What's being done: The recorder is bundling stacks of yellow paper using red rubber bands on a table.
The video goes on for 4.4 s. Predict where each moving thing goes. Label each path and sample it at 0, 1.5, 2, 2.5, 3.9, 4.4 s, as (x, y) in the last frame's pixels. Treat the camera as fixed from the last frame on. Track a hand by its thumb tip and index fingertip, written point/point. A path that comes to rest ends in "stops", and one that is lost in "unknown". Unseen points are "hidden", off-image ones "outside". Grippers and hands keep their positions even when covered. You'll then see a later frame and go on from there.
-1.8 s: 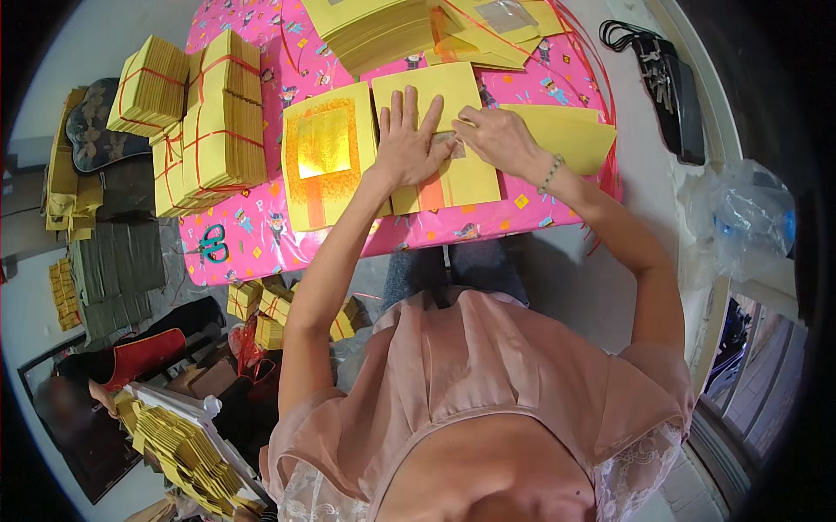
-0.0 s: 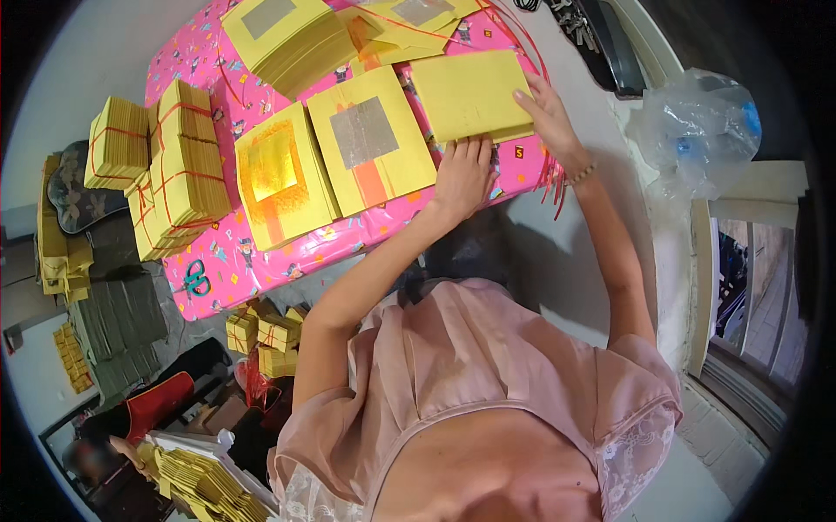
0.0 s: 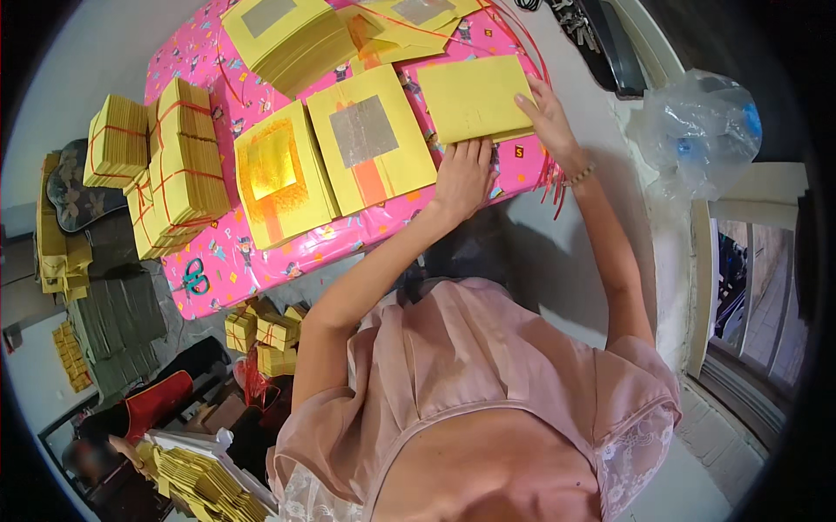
yellow joss paper sheet with silver foil: (475, 98) (479, 121) stops
yellow joss paper sheet with silver foil: (370, 137) (370, 137) (370, 137) (371, 135) (370, 132) (361, 110)
left hand: (495, 171)/(487, 134) (505, 187)/(484, 142) (472, 191)/(461, 144) (382, 205)/(373, 178) (373, 193)/(367, 188) (368, 153)/(364, 126)
right hand: (516, 96)/(514, 75) (517, 123)/(525, 107) (499, 110)/(500, 93) (438, 182)/(431, 165) (428, 165)/(435, 157) (405, 109)/(410, 102)

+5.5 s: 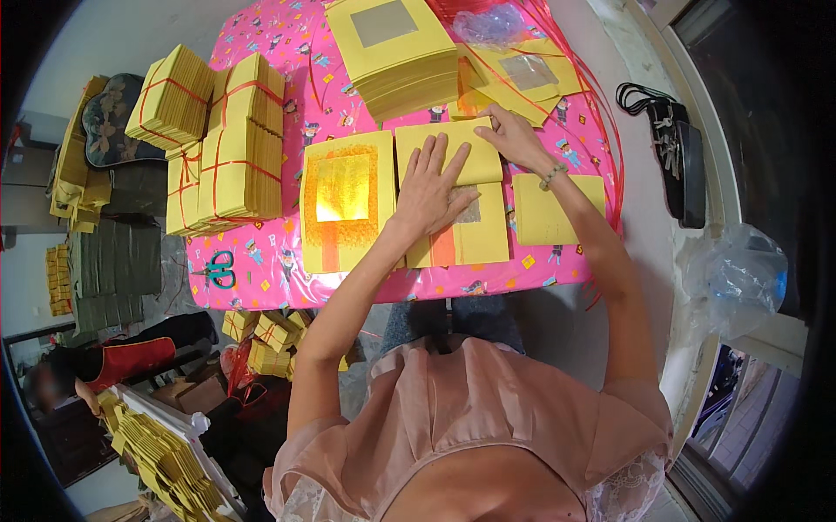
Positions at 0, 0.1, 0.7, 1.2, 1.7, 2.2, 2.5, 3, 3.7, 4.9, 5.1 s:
yellow joss paper sheet with silver foil: (451, 150) (451, 150) (451, 152) (449, 153) (449, 153) (451, 147) (473, 139) (596, 208) (557, 208) (555, 225) (550, 217)
left hand: (476, 193)/(464, 144) (476, 193)/(465, 144) (477, 192)/(466, 145) (477, 192)/(463, 142) (474, 195)/(460, 142) (452, 172)/(455, 138) (453, 155)/(474, 118) (552, 291)/(583, 265) (542, 282)/(553, 242) (545, 280)/(554, 231) (542, 282)/(555, 234)
right hand: (477, 131)/(483, 118) (477, 131)/(484, 118) (478, 128)/(489, 115) (472, 178)/(477, 168) (470, 186)/(469, 163) (475, 170)/(468, 156) (499, 135)/(521, 108) (625, 215)/(632, 191) (583, 204)/(594, 186) (560, 223)/(568, 191) (563, 224)/(569, 193)

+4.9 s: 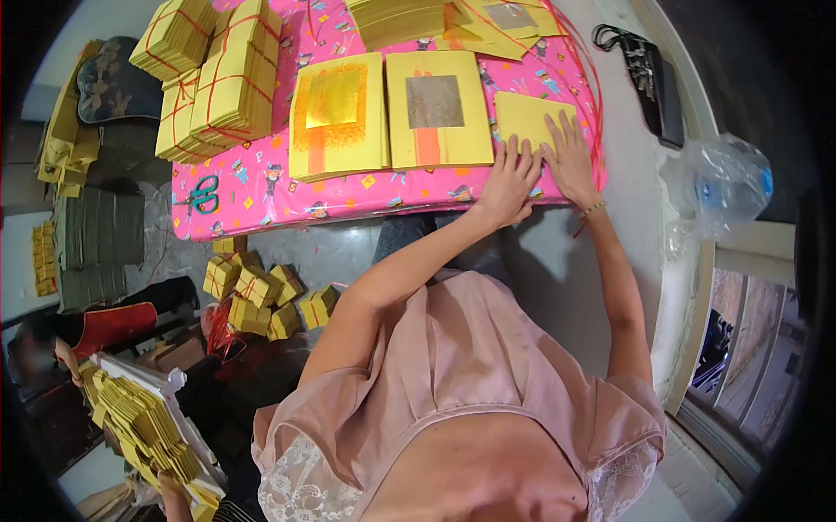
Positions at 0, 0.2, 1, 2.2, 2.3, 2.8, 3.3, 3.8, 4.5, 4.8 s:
left hand: (531, 202)/(536, 151) (527, 205)/(538, 154) (534, 204)/(540, 158) (341, 160)/(302, 161) (342, 161)/(302, 160) (348, 169)/(303, 160) (356, 178)/(306, 163) (352, 178)/(366, 183) (355, 184)/(367, 185) (344, 181)/(357, 185)
right hand: (543, 147)/(549, 118) (546, 148)/(550, 118) (560, 138)/(564, 110) (392, 129)/(402, 109) (394, 127)/(403, 107) (393, 124)/(401, 105) (397, 113)/(404, 95) (369, 70)/(360, 62) (371, 69)/(360, 57) (424, 115)/(412, 102)

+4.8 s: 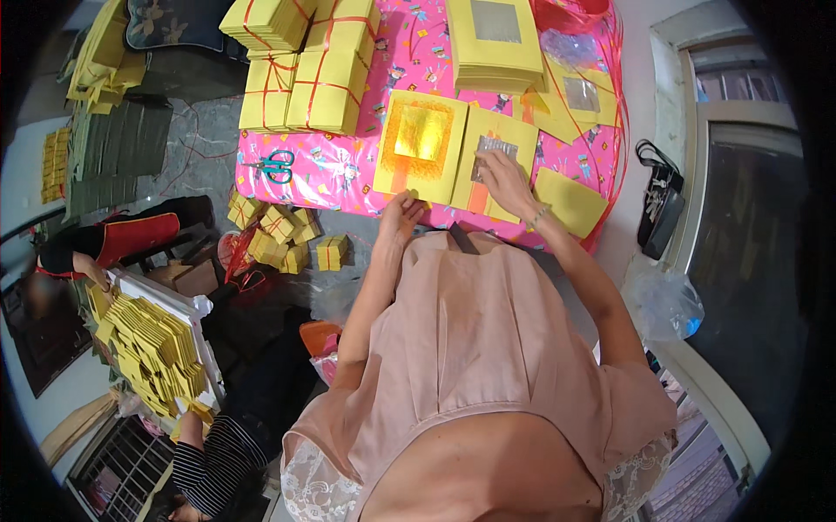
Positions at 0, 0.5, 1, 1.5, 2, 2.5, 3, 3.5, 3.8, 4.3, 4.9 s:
left hand: (404, 188)/(412, 192) (393, 175)/(401, 181) (369, 190)/(361, 185) (386, 179)/(373, 168) (383, 190)/(365, 178) (449, 299)/(467, 273) (462, 319)/(481, 290) (448, 306)/(467, 284) (385, 360)/(390, 362) (398, 367)/(397, 363) (384, 358)/(380, 354)
right hand: (484, 170)/(479, 154) (472, 206)/(470, 189) (438, 200)/(443, 173) (443, 198)/(449, 183) (456, 200)/(461, 183) (529, 302)/(504, 293) (538, 313)/(515, 312) (527, 248)/(511, 242) (521, 201)/(511, 195) (492, 209)/(484, 200) (441, 200)/(440, 189)

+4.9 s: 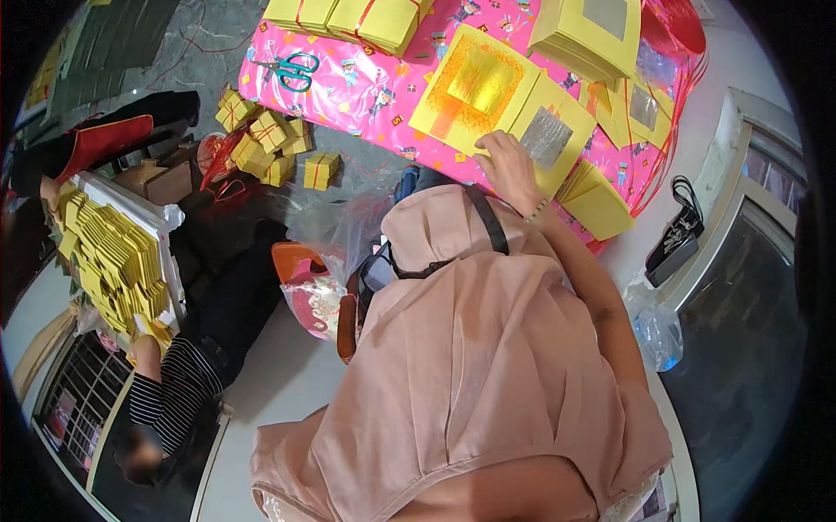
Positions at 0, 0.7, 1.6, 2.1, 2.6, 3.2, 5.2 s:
stack of gold-foil yellow paper: (474, 90) (474, 90) (475, 89) (502, 104) stops
yellow joss paper sheet with gold foil: hidden hidden hidden (478, 90) (477, 86) (478, 85) (486, 66)
left hand: (363, 300)/(359, 294) (424, 146)/(423, 150) (441, 144)/(450, 137) (428, 145)/(442, 121) (432, 131)/(438, 121) (434, 124)/(438, 120) (485, 110)/(499, 74)
right hand: (479, 157)/(481, 145) (490, 97)/(500, 77) (493, 60)/(507, 42) (468, 157)/(480, 135) (477, 143)/(485, 144) (478, 138)/(484, 139) (512, 64)/(524, 58)

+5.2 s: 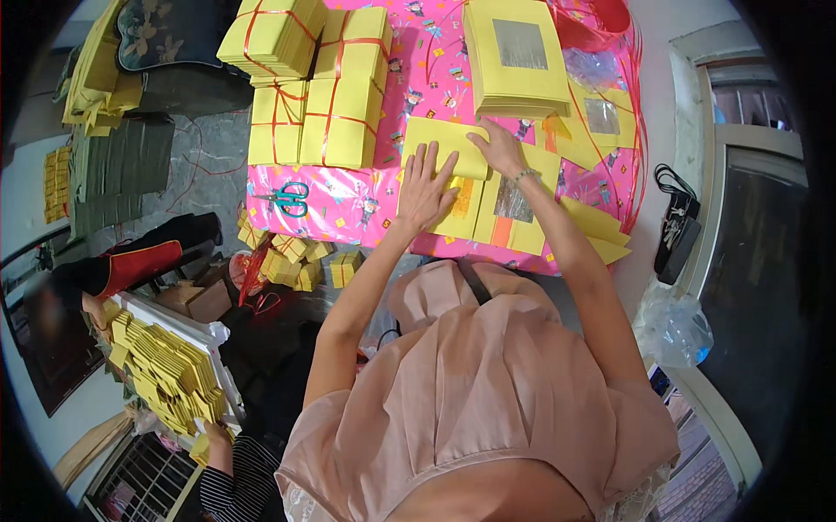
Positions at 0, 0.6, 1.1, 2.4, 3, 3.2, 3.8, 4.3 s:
yellow joss paper sheet with gold foil: (445, 147) (446, 148) (449, 147) (450, 141) (373, 227) (350, 220) (355, 201) (352, 203)
left hand: (457, 189)/(457, 153) (457, 189)/(455, 154) (460, 195)/(455, 155) (447, 161)/(442, 166) (366, 236)/(367, 230) (347, 230)/(347, 226) (344, 220)/(341, 224) (410, 229)/(407, 208)
right hand: (467, 135)/(478, 123) (469, 135)/(477, 123) (459, 176)/(467, 171) (469, 172)/(475, 171) (464, 234)/(463, 216) (459, 236)/(457, 215) (461, 228)/(467, 224) (462, 221)/(468, 219)

